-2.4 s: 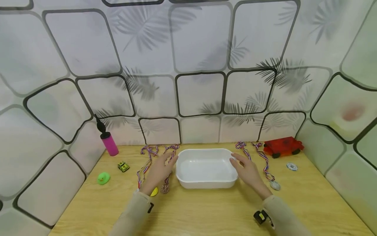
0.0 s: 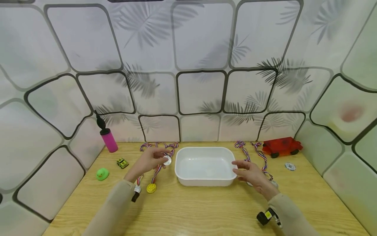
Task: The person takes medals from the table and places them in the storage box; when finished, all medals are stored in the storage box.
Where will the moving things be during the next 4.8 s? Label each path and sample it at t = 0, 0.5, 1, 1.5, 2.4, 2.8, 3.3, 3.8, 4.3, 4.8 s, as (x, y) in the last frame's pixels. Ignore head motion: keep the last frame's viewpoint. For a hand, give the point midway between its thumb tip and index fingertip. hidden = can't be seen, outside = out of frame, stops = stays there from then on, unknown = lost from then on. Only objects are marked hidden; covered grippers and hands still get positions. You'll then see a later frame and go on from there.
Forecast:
silver medal with striped ribbon: (167, 160) (170, 135) (172, 117) (179, 115) (191, 146) (203, 150) (213, 154) (219, 161) (224, 167) (225, 169)
left hand: (170, 155) (172, 132) (174, 114) (181, 113) (194, 142) (204, 148) (213, 151) (218, 159) (222, 166) (221, 164)

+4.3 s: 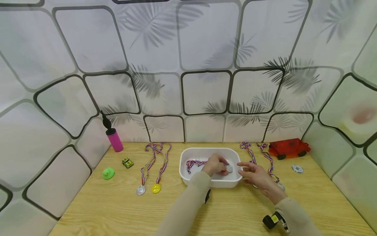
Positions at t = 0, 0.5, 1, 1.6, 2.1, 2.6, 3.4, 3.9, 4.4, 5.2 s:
gold medal with striped ribbon: (156, 188) (156, 188) (156, 188) (156, 188) (156, 188) (156, 188) (156, 188) (157, 188) (160, 189) (169, 175)
left hand: (227, 167) (225, 165) (222, 165) (201, 160) (176, 156) (165, 166) (158, 181) (159, 187) (160, 189) (170, 172)

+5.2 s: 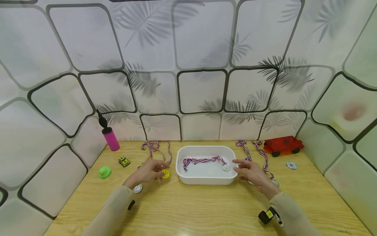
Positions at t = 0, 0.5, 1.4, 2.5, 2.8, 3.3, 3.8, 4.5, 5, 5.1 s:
gold medal with striped ribbon: (166, 174) (166, 156) (166, 128) (176, 102) (180, 102) (182, 117) (190, 127) (208, 141) (211, 151) (212, 153)
left hand: (167, 171) (167, 153) (166, 123) (176, 97) (180, 97) (183, 111) (191, 121) (209, 136) (213, 148) (213, 150)

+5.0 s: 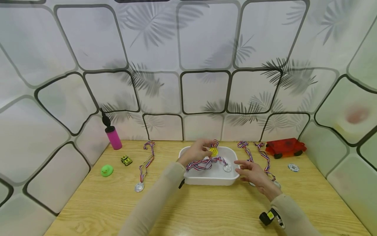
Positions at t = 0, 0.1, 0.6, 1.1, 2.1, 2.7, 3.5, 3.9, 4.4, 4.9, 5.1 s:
gold medal with striped ribbon: (213, 152) (214, 154) (216, 164) (218, 166) (220, 170) stops
left hand: (215, 149) (215, 151) (217, 163) (217, 163) (216, 166) (199, 156) (165, 156) (155, 160) (148, 167) (143, 180) (142, 185)

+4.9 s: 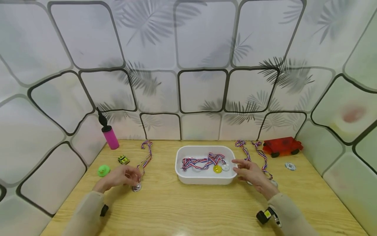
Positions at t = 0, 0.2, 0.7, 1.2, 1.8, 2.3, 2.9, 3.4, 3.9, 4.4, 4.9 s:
silver medal with striped ribbon: (137, 187) (137, 186) (137, 186) (144, 175) (150, 157) (151, 147) (152, 132) (160, 121) (170, 116) (182, 117) (184, 127)
left hand: (140, 180) (139, 185) (140, 187) (147, 173) (153, 154) (154, 143) (153, 125) (160, 115) (172, 110) (183, 111) (185, 121)

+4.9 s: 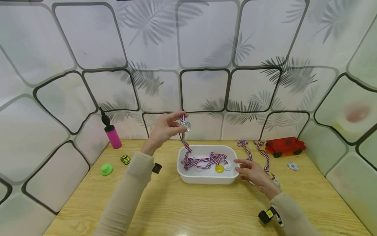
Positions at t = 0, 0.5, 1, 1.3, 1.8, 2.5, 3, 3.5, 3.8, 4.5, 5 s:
silver medal with striped ribbon: (186, 127) (195, 137) (201, 146) (205, 152) (207, 160) (208, 167) stops
left hand: (187, 120) (197, 131) (204, 140) (208, 145) (208, 156) (208, 162) (207, 164) (207, 165) (207, 163) (197, 154) (184, 154)
right hand: (234, 163) (234, 164) (234, 163) (234, 163) (234, 163) (234, 164) (234, 163) (234, 163) (234, 163) (236, 163) (249, 164)

